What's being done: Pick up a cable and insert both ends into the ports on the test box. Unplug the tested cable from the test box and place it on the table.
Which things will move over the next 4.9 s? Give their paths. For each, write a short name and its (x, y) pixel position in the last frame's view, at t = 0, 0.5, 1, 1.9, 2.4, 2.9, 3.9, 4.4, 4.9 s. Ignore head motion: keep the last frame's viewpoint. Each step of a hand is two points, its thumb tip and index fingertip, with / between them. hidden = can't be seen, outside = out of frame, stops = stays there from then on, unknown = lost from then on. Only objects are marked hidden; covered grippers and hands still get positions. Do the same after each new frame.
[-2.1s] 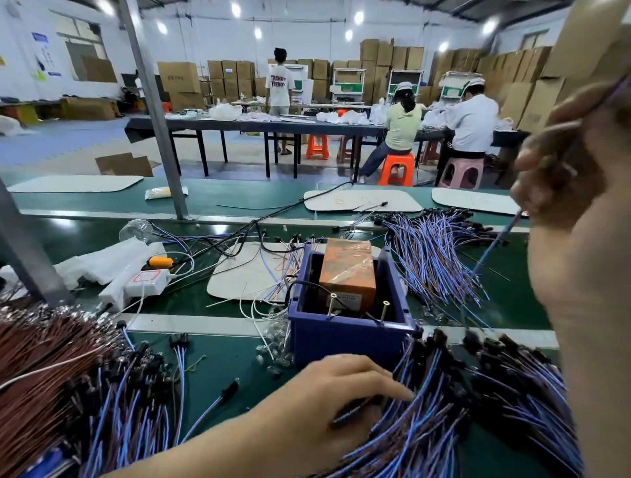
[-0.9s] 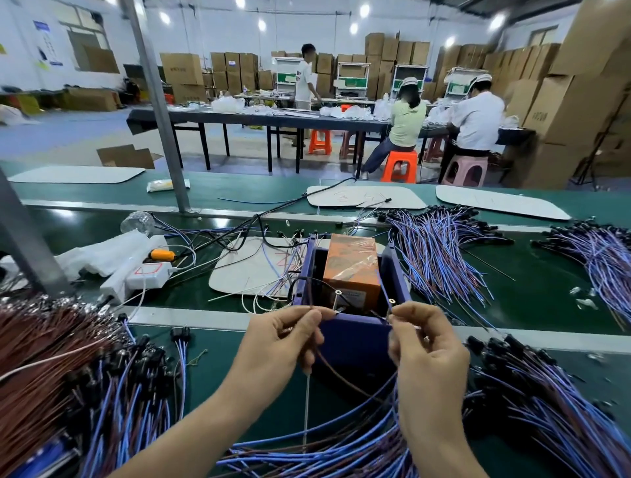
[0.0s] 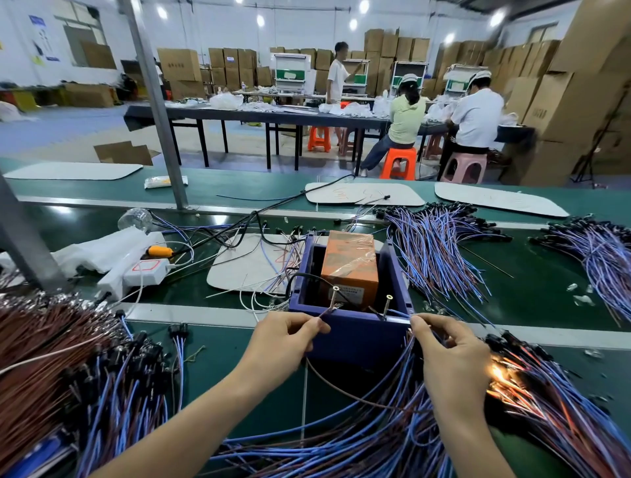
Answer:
blue and brown cable with black socket: (360, 399) (359, 398) (353, 383) (337, 418) hidden hidden hidden hidden hidden
blue and brown cable with black socket: (188, 429) (188, 429) (188, 429) (188, 429) (188, 429) (188, 429) (388, 364) (378, 397) (383, 400)
bundle of blue and brown cables: (380, 434) (380, 434) (380, 434) (380, 434) outside (452, 475) (447, 443) stops
left hand: (318, 315)/(332, 330) (313, 312)/(327, 324) (343, 347)/(352, 338) outside/(201, 476) outside/(359, 410) outside outside (393, 265)/(412, 242) (379, 298)/(387, 294)
right hand: (412, 314)/(412, 317) (411, 315)/(409, 315) (343, 369)/(333, 353) (437, 423)/(416, 389) (370, 410)/(372, 361) (426, 403)/(397, 365) (395, 267)/(369, 281) (398, 284)/(362, 342) (381, 288)/(373, 281)

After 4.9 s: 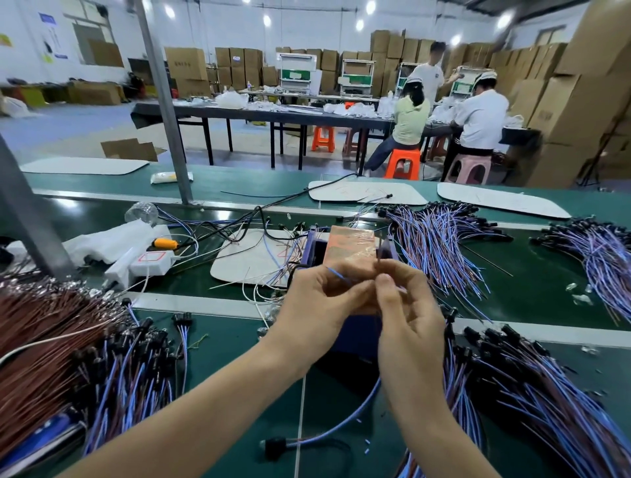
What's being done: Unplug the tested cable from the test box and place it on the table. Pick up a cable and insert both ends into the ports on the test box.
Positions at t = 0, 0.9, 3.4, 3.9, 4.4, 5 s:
blue and brown cable with black socket: (378, 379) (354, 410) (359, 299) (371, 379) (381, 448) hidden
left hand: (376, 285)/(384, 281) (321, 301)/(327, 314) unknown
right hand: (379, 275)/(371, 268) (400, 295)/(398, 299) (468, 274)/(462, 261) unknown

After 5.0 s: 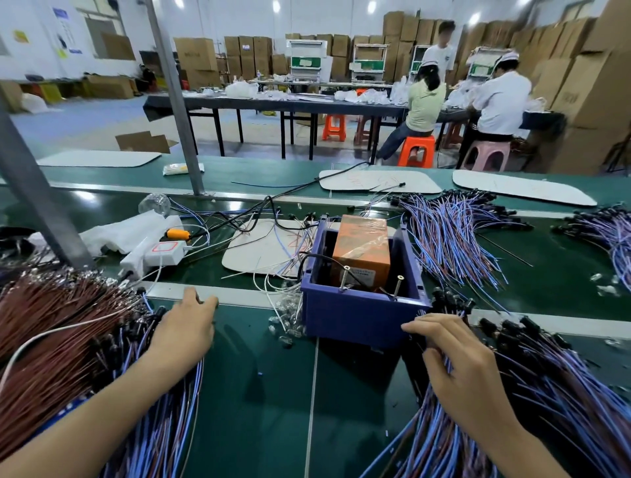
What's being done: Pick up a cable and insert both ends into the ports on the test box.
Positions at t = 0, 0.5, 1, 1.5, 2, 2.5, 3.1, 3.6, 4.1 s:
blue and brown cable with black socket: hidden (196, 368) (290, 301) (386, 336) (411, 378) (413, 397) (385, 423) (384, 421) (390, 431)
left hand: (208, 319)/(211, 304) (196, 302)/(207, 292) (303, 248)/(309, 214) (265, 372)/(269, 378) (367, 293)/(383, 284) (402, 273)/(404, 281) (323, 285)/(324, 295) (327, 283)/(329, 293) (369, 301)/(381, 304)
right hand: (430, 344)/(405, 326) (386, 352)/(364, 351) (297, 295)/(236, 328) (563, 248)/(535, 245) (424, 263)/(385, 259) (403, 282)/(409, 281) (413, 300)/(411, 298) (414, 300)/(410, 300) (373, 304)/(376, 307)

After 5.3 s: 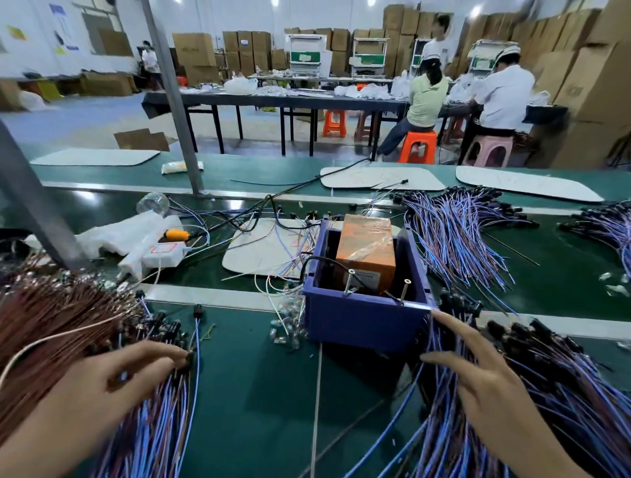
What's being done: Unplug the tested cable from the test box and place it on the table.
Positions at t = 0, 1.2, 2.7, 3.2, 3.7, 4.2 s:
blue and brown cable with black socket: (394, 416) (384, 436) stops
blue and brown cable with black socket: hidden (458, 341) (321, 427) (318, 424) (315, 423) (313, 415)
left hand: (167, 405)/(181, 382) (376, 468)/outside (337, 288)/(350, 334) (335, 292)/(333, 336) (326, 289)/(323, 331) (321, 285)/(319, 326)
right hand: (468, 382)/(427, 359) (509, 248)/(448, 247) (428, 287)/(424, 303) (425, 290)/(422, 292) stops

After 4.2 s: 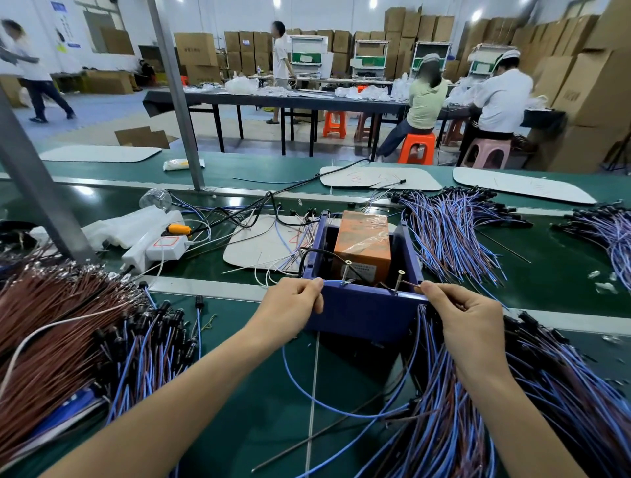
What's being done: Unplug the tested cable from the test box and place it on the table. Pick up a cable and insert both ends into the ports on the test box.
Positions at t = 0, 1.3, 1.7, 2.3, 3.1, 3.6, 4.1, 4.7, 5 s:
blue and brown cable with black socket: (311, 397) (308, 309) (266, 271) (385, 375) hidden hidden hidden hidden hidden
blue and brown cable with black socket: (200, 350) (200, 350) (200, 350) (200, 350) (197, 377) (321, 355) (425, 336) (429, 357) (410, 367)
left hand: (319, 275)/(317, 314) (257, 223)/(278, 219) unknown
right hand: (422, 280)/(417, 286) (309, 408)/(304, 413) (338, 380)/(332, 391) (432, 336)/(443, 343) (340, 398)/(331, 387) (329, 346)/(296, 379) (451, 267)/(411, 266) (445, 271)/(413, 298) (406, 292)/(385, 302)

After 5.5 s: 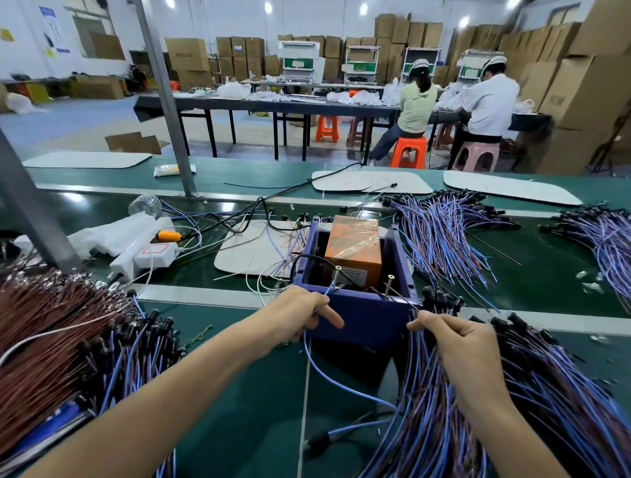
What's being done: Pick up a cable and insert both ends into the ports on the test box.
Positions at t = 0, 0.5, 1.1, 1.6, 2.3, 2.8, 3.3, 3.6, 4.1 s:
blue and brown cable with black socket: (360, 394) (354, 401) (355, 401) (346, 400) (327, 400) (330, 392) stops
left hand: (324, 293)/(344, 326) (325, 294)/(342, 325) (329, 292)/(347, 323) (315, 282)/(321, 305) (308, 270)/(323, 259) (324, 278)/(329, 280) (330, 281)/(333, 277) stops
right hand: (418, 309)/(407, 323) (416, 320)/(407, 342) (410, 322)/(395, 340) (426, 318)/(404, 313) (411, 294)/(414, 296) (403, 298)/(407, 298) (397, 295)/(401, 294) (396, 291)/(399, 291) (393, 290)/(395, 287)

